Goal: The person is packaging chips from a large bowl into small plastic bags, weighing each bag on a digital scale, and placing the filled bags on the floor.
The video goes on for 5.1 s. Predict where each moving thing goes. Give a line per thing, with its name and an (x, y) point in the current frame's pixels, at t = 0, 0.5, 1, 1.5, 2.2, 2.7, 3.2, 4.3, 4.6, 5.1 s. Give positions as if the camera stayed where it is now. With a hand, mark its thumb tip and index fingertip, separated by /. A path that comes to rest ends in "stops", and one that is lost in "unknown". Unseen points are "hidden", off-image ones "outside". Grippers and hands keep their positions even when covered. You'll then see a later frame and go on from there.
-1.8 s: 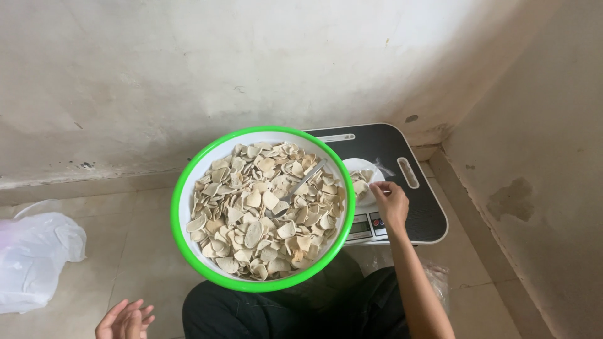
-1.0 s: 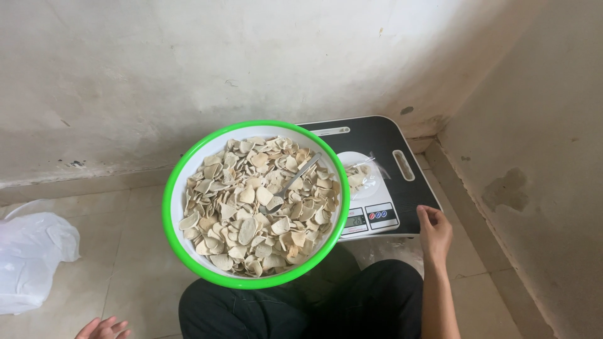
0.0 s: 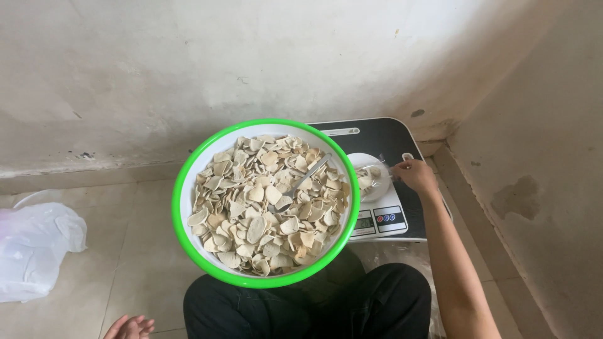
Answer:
single pale chip: hidden hidden hidden hidden hidden (288, 167) (309, 152) hidden hidden hidden
left hand: (126, 327)/(127, 312) (126, 329)/(122, 316) (121, 316)/(140, 314) (123, 316)/(144, 310) (150, 316)/(140, 310) (183, 311)/(207, 282) (181, 306)/(206, 276) (186, 306)/(209, 276) stops
right hand: (395, 171)/(397, 174) (386, 158)/(384, 157) (386, 149)/(381, 152) (376, 157)/(373, 160) (406, 137)/(400, 135) (295, 170)/(292, 165) (319, 154)/(316, 148) (374, 153)/(369, 149) (422, 142)/(420, 134) (437, 176)/(437, 168)

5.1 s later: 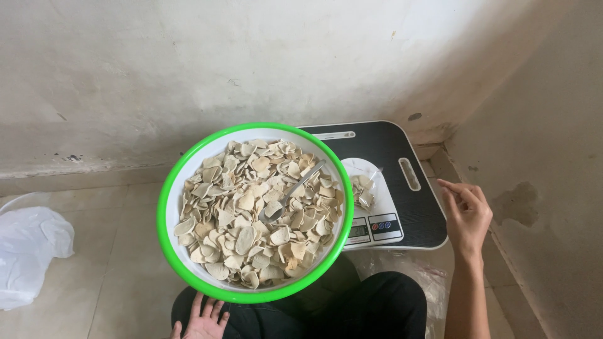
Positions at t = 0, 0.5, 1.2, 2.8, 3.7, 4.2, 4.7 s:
right hand: (443, 191)/(443, 182) (383, 185)/(384, 174) (278, 209)/(278, 198) (384, 157)/(384, 153) (378, 164)/(376, 160) (405, 144)/(404, 144) (486, 243)/(480, 237)

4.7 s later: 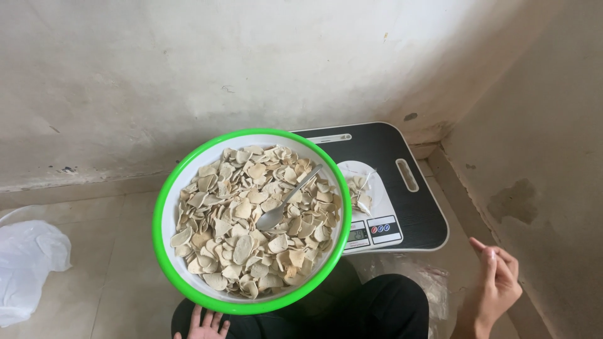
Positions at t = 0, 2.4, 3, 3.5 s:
small clear plastic bag of chips: (360, 192) (378, 168) (290, 178) (281, 176)
left hand: (177, 331)/(202, 299) (183, 321)/(196, 307) (295, 197)/(282, 180) (282, 190)/(275, 179)
right hand: (487, 247)/(480, 241) (421, 138)/(412, 139) (333, 162)/(311, 148) (279, 193)/(278, 156)

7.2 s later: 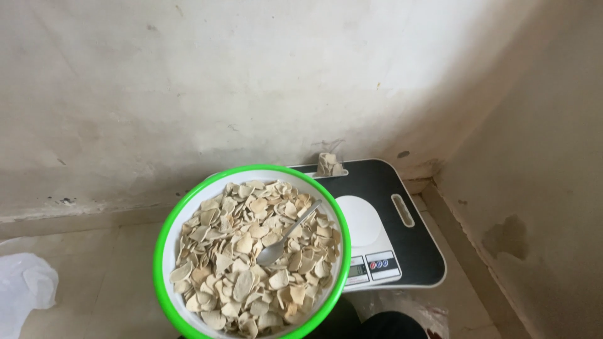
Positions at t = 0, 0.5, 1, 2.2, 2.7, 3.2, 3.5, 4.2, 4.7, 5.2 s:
small clear plastic bag: hidden hidden (421, 265) (283, 223) (275, 210) (271, 208) (268, 210) (267, 210) (266, 211) (265, 216)

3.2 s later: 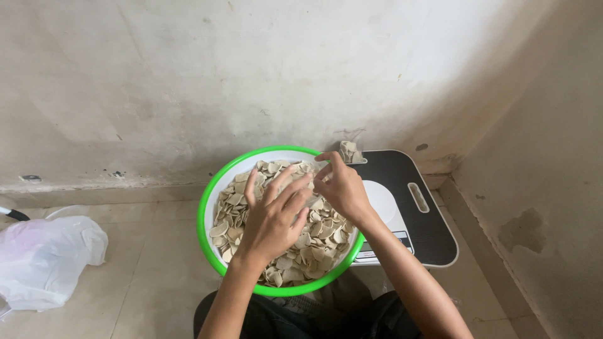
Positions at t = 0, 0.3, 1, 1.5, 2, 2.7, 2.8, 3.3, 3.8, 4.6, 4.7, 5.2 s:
small clear plastic bag: (307, 186) (304, 188) (303, 188) (301, 189) (298, 195) (301, 192) (299, 191) (298, 190) (299, 194) (292, 193) stops
metal spoon: hidden hidden hidden hidden hidden (308, 214) (313, 203) (327, 189) (311, 228) (323, 186) (317, 167) (331, 139)
left hand: (304, 205)/(311, 189) (318, 217)/(295, 160) (295, 201)/(291, 156) (300, 207)/(291, 159) (297, 215)/(291, 188) (301, 213)/(289, 177) (300, 211)/(288, 176) (299, 213)/(288, 175) (298, 215)/(290, 176) (299, 205)/(286, 171) stops
right hand: (320, 184)/(319, 161) (312, 191)/(312, 163) (312, 184)/(309, 172) (298, 201)/(309, 154) (308, 187)/(316, 166) (325, 210)/(327, 199) (328, 202)/(330, 195) (340, 189)/(331, 188) (323, 228)/(314, 229) (354, 179)/(340, 180) (351, 162)/(339, 160) (361, 150)/(349, 145)

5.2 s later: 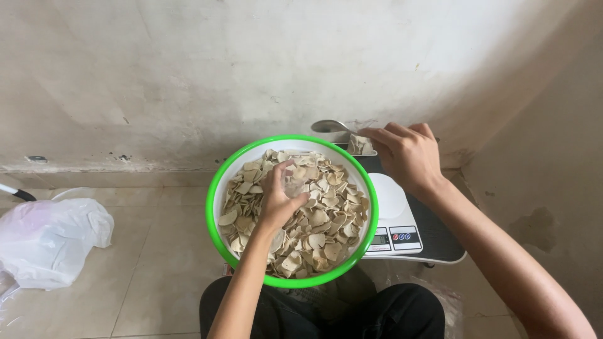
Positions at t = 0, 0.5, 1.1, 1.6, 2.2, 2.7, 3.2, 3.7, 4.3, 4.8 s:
metal spoon: (343, 128) (327, 199) (334, 213) (344, 175) (320, 153) (346, 142) (335, 186) (342, 202) (345, 199) (326, 149)
left hand: (309, 194)/(295, 161) (311, 199)/(298, 164) (310, 199)/(298, 164) (308, 199)/(294, 161) (309, 203)/(300, 169) (304, 197)/(294, 177) (304, 200)/(293, 178) (305, 201)/(294, 179) (304, 199)/(291, 176) (306, 201)/(294, 173)
right hand: (373, 141)/(361, 135) (348, 199)/(335, 201) (352, 215)/(338, 215) (367, 168)/(350, 172) (344, 151)/(334, 149) (373, 150)/(360, 147) (360, 191)/(345, 187) (359, 201)/(351, 199) (367, 194)/(353, 195) (355, 149)/(341, 146)

